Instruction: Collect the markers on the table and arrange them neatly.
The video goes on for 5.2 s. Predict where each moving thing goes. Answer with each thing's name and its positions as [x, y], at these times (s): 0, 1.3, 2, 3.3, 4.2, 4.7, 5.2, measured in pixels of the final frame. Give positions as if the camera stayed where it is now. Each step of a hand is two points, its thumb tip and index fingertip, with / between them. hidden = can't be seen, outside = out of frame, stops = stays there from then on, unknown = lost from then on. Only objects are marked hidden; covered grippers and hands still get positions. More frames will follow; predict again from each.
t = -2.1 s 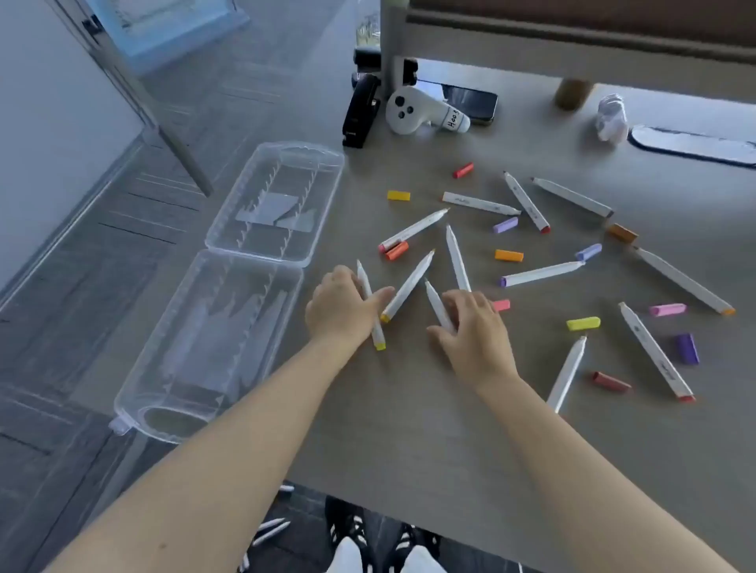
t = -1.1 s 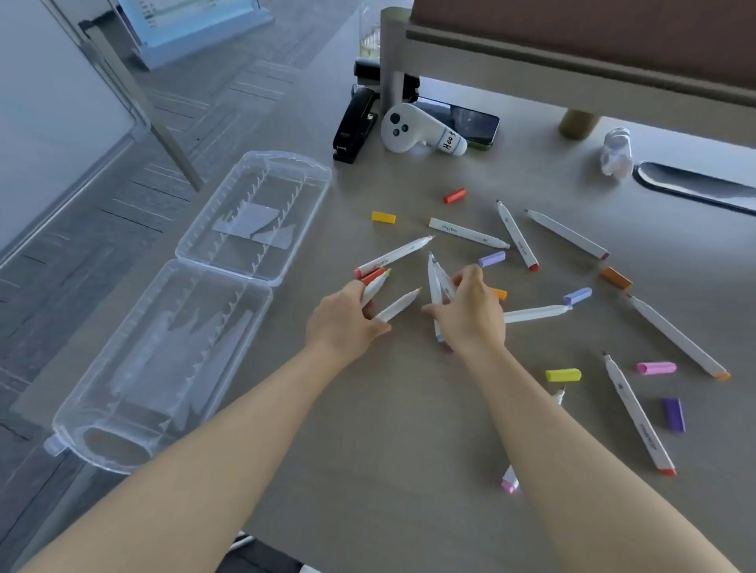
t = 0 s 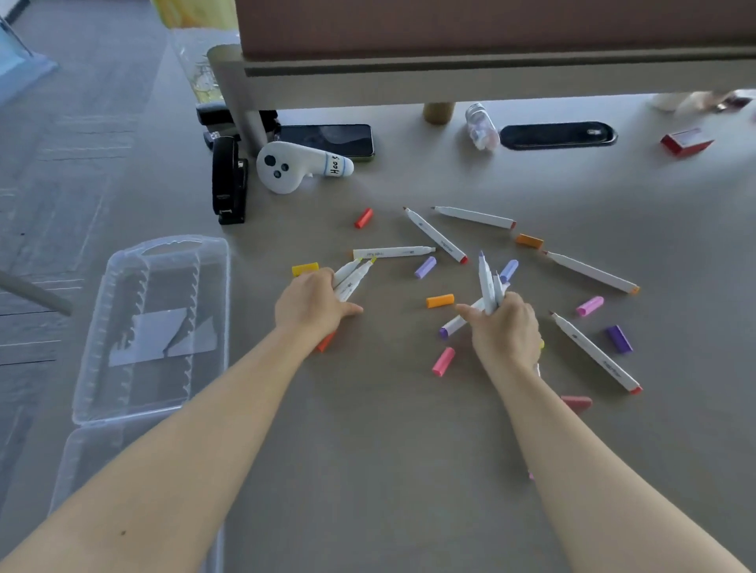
white marker with lemon-yellow end: [340, 279] [528, 374] [497, 323] [436, 461] [379, 258] [403, 229] [354, 216]
white marker with golden-yellow end: [350, 284] [538, 379] [497, 422] [463, 523] [378, 290] [364, 266] [352, 245]
white marker with pink end: hidden [597, 460] [573, 374] hidden hidden hidden hidden
white marker: [497, 289] [654, 352] [599, 317] [537, 372] [502, 248] [495, 229] [440, 208]
white marker: [486, 284] [639, 356] [592, 319] [528, 378] [489, 254] [483, 235] hidden
white marker with orange-red end: [595, 352] [595, 352] [574, 315] [514, 374] hidden hidden hidden
white marker with brown end: [393, 252] [393, 252] [393, 252] [393, 252] [393, 252] [393, 252] [370, 248]
white marker with red end: [436, 235] [436, 235] [436, 235] [436, 235] [436, 235] [436, 235] [425, 224]
left hand: [360, 301]/[332, 295] [548, 407]/[525, 402] [512, 337]/[512, 348] [465, 485]/[444, 502] [398, 286]/[390, 279] [396, 246]/[388, 238] [379, 235]/[370, 236]
right hand: [463, 298]/[490, 308] [598, 367]/[635, 374] [596, 344]/[598, 327] [521, 404]/[536, 397] [483, 281]/[485, 274] [469, 257]/[480, 251] [440, 237]/[444, 221]

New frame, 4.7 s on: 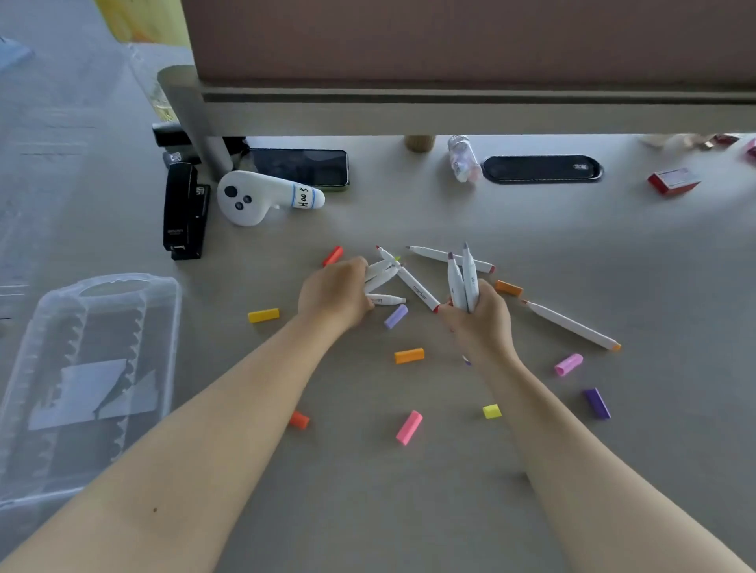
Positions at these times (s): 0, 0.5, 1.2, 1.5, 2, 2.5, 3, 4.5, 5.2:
white marker with lemon-yellow end: [373, 272] [319, 259] [391, 261] [450, 275] [440, 266] [419, 235] [458, 230] [424, 216] [582, 221]
white marker with golden-yellow end: [326, 318] [315, 292] [390, 295] [450, 308] [447, 297] [430, 263] [455, 260] [444, 248] [596, 246]
white marker: [470, 281] [414, 252] [523, 242] [567, 278] [558, 272] [556, 234] [556, 232] [571, 200] [681, 225]
white marker with brown end: [378, 300] [335, 296] [405, 296] [468, 308] [462, 294] hidden hidden [454, 242] [613, 246]
white marker with red end: [409, 280] [398, 267] [506, 248] [552, 286] [542, 279] [543, 241] [542, 239] hidden hidden
white marker with dark red end: [449, 259] [449, 259] [449, 259] [449, 259] [449, 259] [449, 259] [475, 242] hidden hidden
white marker with orange end: [571, 325] [571, 325] [571, 325] [550, 315] [564, 319] [543, 283] [542, 278] [540, 248] [656, 261]
left hand: [366, 291]/[357, 280] [346, 281]/[336, 282] [418, 279]/[411, 280] [477, 294]/[469, 282] [469, 283]/[467, 280] [453, 244]/[437, 257] [490, 256]/[469, 250] [463, 224]/[459, 223] [622, 232]/[605, 228]
right hand: [442, 307]/[454, 304] [413, 282]/[418, 265] [504, 275]/[511, 268] [565, 311]/[567, 299] [553, 299]/[563, 290] [539, 266]/[547, 251] [538, 262]/[545, 248] [516, 236]/[526, 220] [640, 252]/[646, 243]

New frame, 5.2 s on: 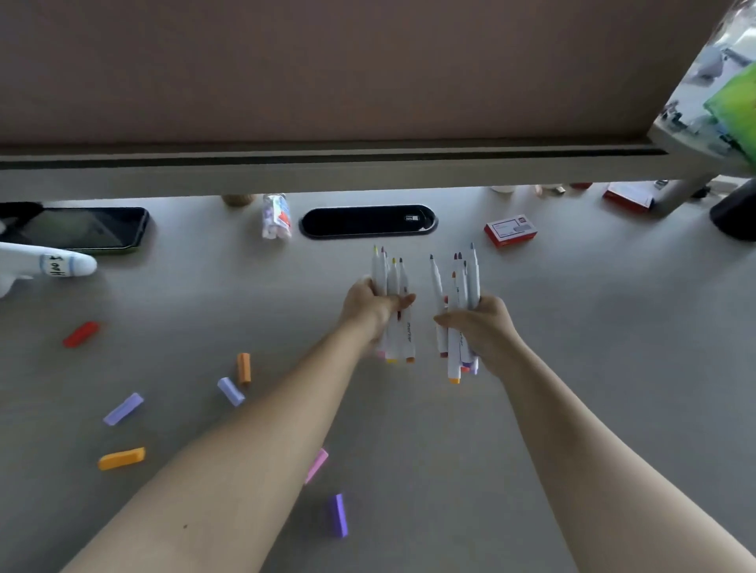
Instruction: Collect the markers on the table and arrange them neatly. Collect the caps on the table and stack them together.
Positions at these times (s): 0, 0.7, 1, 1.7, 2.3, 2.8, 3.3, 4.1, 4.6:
white marker with lemon-yellow end: [377, 284] [380, 280] [370, 279] [364, 294] stops
white marker with golden-yellow end: [392, 312] [406, 308] stops
white marker: [474, 289] [476, 275] [481, 275] hidden hidden hidden hidden hidden hidden
white marker with brown end: [408, 312] [420, 292] [420, 292] [420, 292] hidden hidden hidden hidden hidden
white marker with orange end: [454, 328] [454, 314] [457, 313] [454, 321] stops
lemon-yellow cap: [216, 525] [216, 525] [216, 525] [216, 525] [216, 525] [211, 489] [170, 504] [88, 534] hidden
light pink cap: [317, 466] [317, 466] [317, 466] [317, 466] [317, 466] [306, 473] [314, 472] [228, 491] [217, 487]
left hand: [416, 296]/[401, 291] [410, 278]/[383, 277] [398, 283]/[364, 263] [359, 314]/[338, 269] [225, 572]/[257, 471] [207, 500]/[219, 474] outside/[255, 503] [114, 527]/[119, 519] [139, 526]/[92, 540]
right hand: [435, 319]/[442, 309] [443, 294]/[459, 290] [451, 288]/[466, 283] [442, 310]/[454, 275] [289, 504]/[304, 431] [324, 496]/[305, 483] [324, 493]/[312, 449] [213, 487]/[213, 494] [185, 493]/[198, 475]

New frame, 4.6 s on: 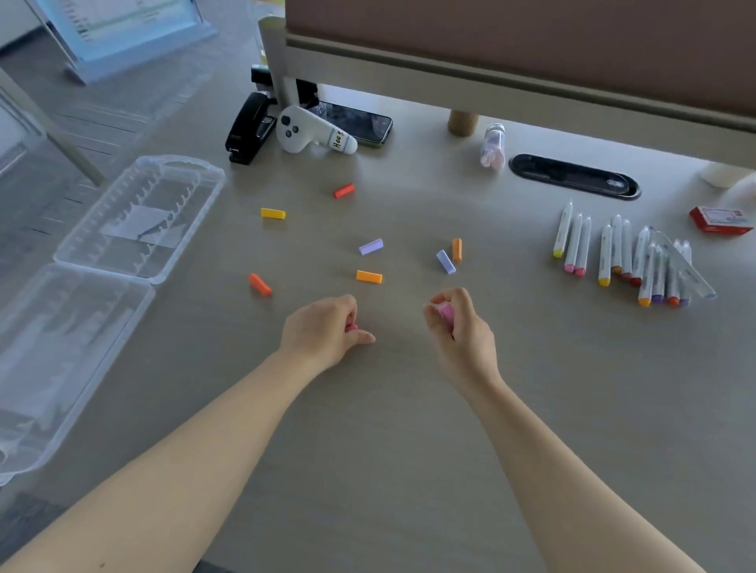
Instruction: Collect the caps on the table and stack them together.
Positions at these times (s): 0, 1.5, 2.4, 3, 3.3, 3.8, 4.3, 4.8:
red cap: [344, 190] [344, 190] [344, 190] [344, 190] [346, 201] [457, 231] [482, 264] [483, 223]
golden-yellow cap: [273, 213] [273, 213] [279, 216] [289, 198] [294, 197] [383, 231] [437, 259] [408, 229]
orange-red cap: [260, 284] [288, 276] [272, 216] [280, 198] [286, 200] [375, 229] [431, 256] [399, 228]
orange cap: [370, 276] [376, 256] [335, 223] [357, 192] [395, 207] [470, 237] [498, 265] [494, 228]
periwinkle cap: [445, 261] [445, 261] [445, 261] [445, 261] [445, 261] [445, 261] [443, 266] [419, 233]
brown-orange cap: [456, 249] [456, 249] [456, 249] [456, 249] [456, 249] [456, 249] [456, 249] [476, 223]
coral-pink cap: [351, 327] [286, 281] [270, 225] [275, 207] [281, 207] [368, 234] [424, 259] [394, 234]
light pink cap: [445, 312] [384, 267] [342, 231] [360, 203] [361, 204] [466, 249] [492, 274] [488, 236]
left hand: [372, 324]/[346, 318] [295, 276]/[285, 269] [282, 221]/[277, 208] [292, 205]/[286, 195] [300, 206]/[298, 197] [388, 244]/[386, 233] [448, 263]/[438, 254] [424, 231]/[408, 231]
right hand: [427, 305]/[430, 301] [372, 256]/[370, 252] [321, 221]/[327, 224] [345, 192]/[347, 173] [344, 196]/[354, 197] [446, 233]/[453, 229] [473, 264]/[481, 261] [476, 220]/[487, 218]

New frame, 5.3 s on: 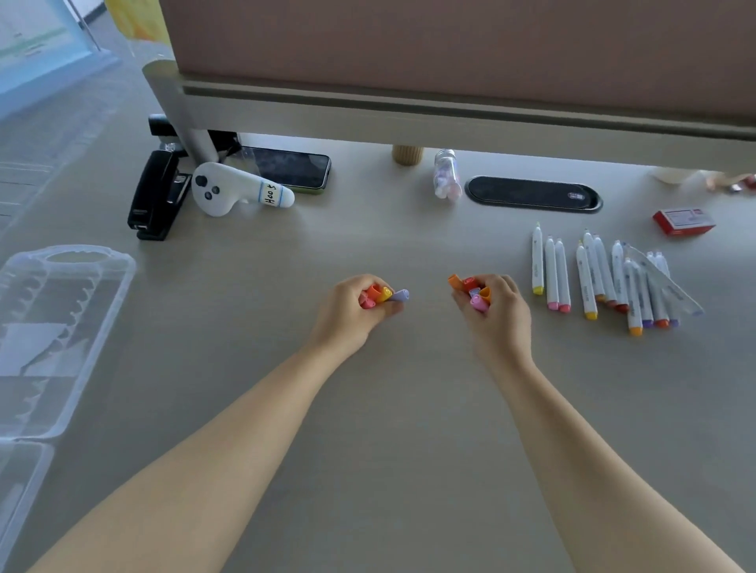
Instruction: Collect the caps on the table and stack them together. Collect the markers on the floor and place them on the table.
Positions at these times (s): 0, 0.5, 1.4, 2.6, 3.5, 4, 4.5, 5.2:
red cap: [470, 284] [598, 353] [587, 345] hidden hidden hidden hidden hidden
golden-yellow cap: [384, 293] [533, 336] [536, 333] hidden hidden hidden hidden hidden
orange-red cap: [373, 293] [524, 333] [531, 345] hidden hidden hidden hidden hidden
orange cap: [484, 293] [615, 363] [602, 354] hidden hidden hidden hidden hidden
periwinkle cap: [400, 295] [544, 343] [550, 333] hidden hidden hidden hidden hidden
brown-orange cap: [456, 282] [581, 351] [572, 338] hidden hidden hidden hidden hidden
coral-pink cap: [367, 302] [518, 343] [529, 359] hidden hidden hidden hidden hidden
light pink cap: [478, 302] [608, 372] hidden hidden hidden hidden hidden hidden
left hand: [409, 296]/[391, 303] [547, 342]/[525, 335] [552, 374]/[532, 298] unknown
right hand: [455, 281]/[464, 286] [584, 355]/[591, 352] [585, 358]/[595, 318] outside outside outside outside outside

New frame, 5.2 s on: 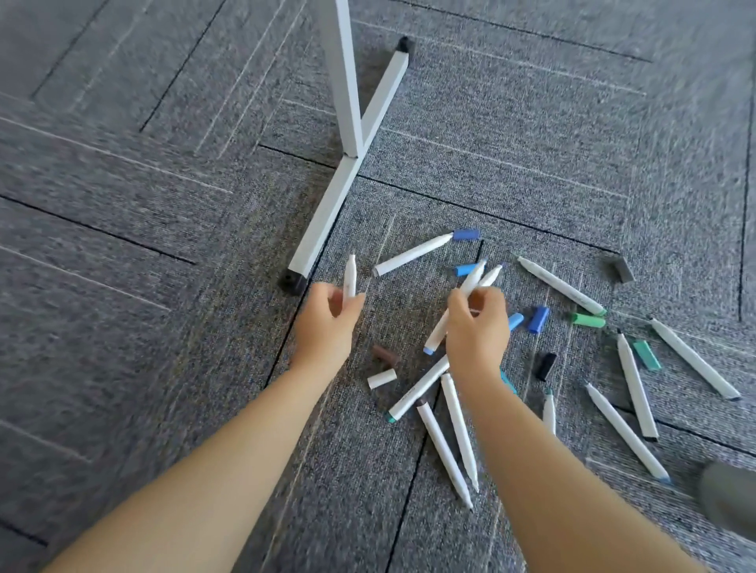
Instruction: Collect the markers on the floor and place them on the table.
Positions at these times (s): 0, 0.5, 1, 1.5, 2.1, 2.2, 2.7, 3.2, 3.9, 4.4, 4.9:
white marker with brown tip: [350, 284] [415, 226] [412, 243] [425, 340] [424, 353] [402, 350] [394, 366] [377, 357] [421, 419] [410, 386] [494, 377]
white marker with pale tip: [412, 254] [421, 251] [419, 250] [428, 341] [427, 344] [403, 338] [398, 350] [383, 340] [419, 406] [406, 371] [489, 354]
white marker with dark blue end: [476, 291] [470, 303] [480, 270] [505, 395] [504, 407] [491, 410] [484, 404] [490, 383] [560, 424] [573, 416] [634, 434]
white marker with light blue end: [454, 310] [496, 273] [488, 273] [501, 382] [498, 397] [486, 398] [481, 392] [487, 369] [550, 383] [561, 376] [616, 415]
white marker with teal end: [418, 390] [418, 390] [418, 390] [427, 385] [410, 375] [399, 368] [393, 383] [382, 380] [413, 416] [434, 408] [456, 399]
white marker with gray tip: [459, 431] [459, 431] [459, 431] [459, 431] [459, 431] [459, 431] [477, 407] [449, 375] [519, 377] [531, 373] [600, 407]
white marker with dark brown end: [444, 454] [444, 454] [444, 454] [444, 454] [444, 454] [444, 454] [444, 454] [444, 454] [444, 454] [438, 399] [488, 371]
left hand: [361, 290]/[351, 300] [427, 263]/[403, 243] [413, 264]/[404, 250] [441, 362]/[414, 360] [423, 364]/[412, 359] [413, 361]/[404, 351] [404, 378]/[399, 368] [397, 368]/[391, 365] [419, 446]/[429, 401] [420, 393]/[410, 384] [486, 391]/[486, 371]
right hand: [453, 285]/[456, 293] [464, 277]/[501, 284] [463, 292]/[481, 279] [465, 389]/[481, 391] [479, 407]/[473, 397] [470, 413]/[466, 407] [491, 402]/[467, 383] [462, 381]/[464, 372] [499, 383]/[509, 393] [511, 377]/[523, 390] [559, 415]/[584, 422]

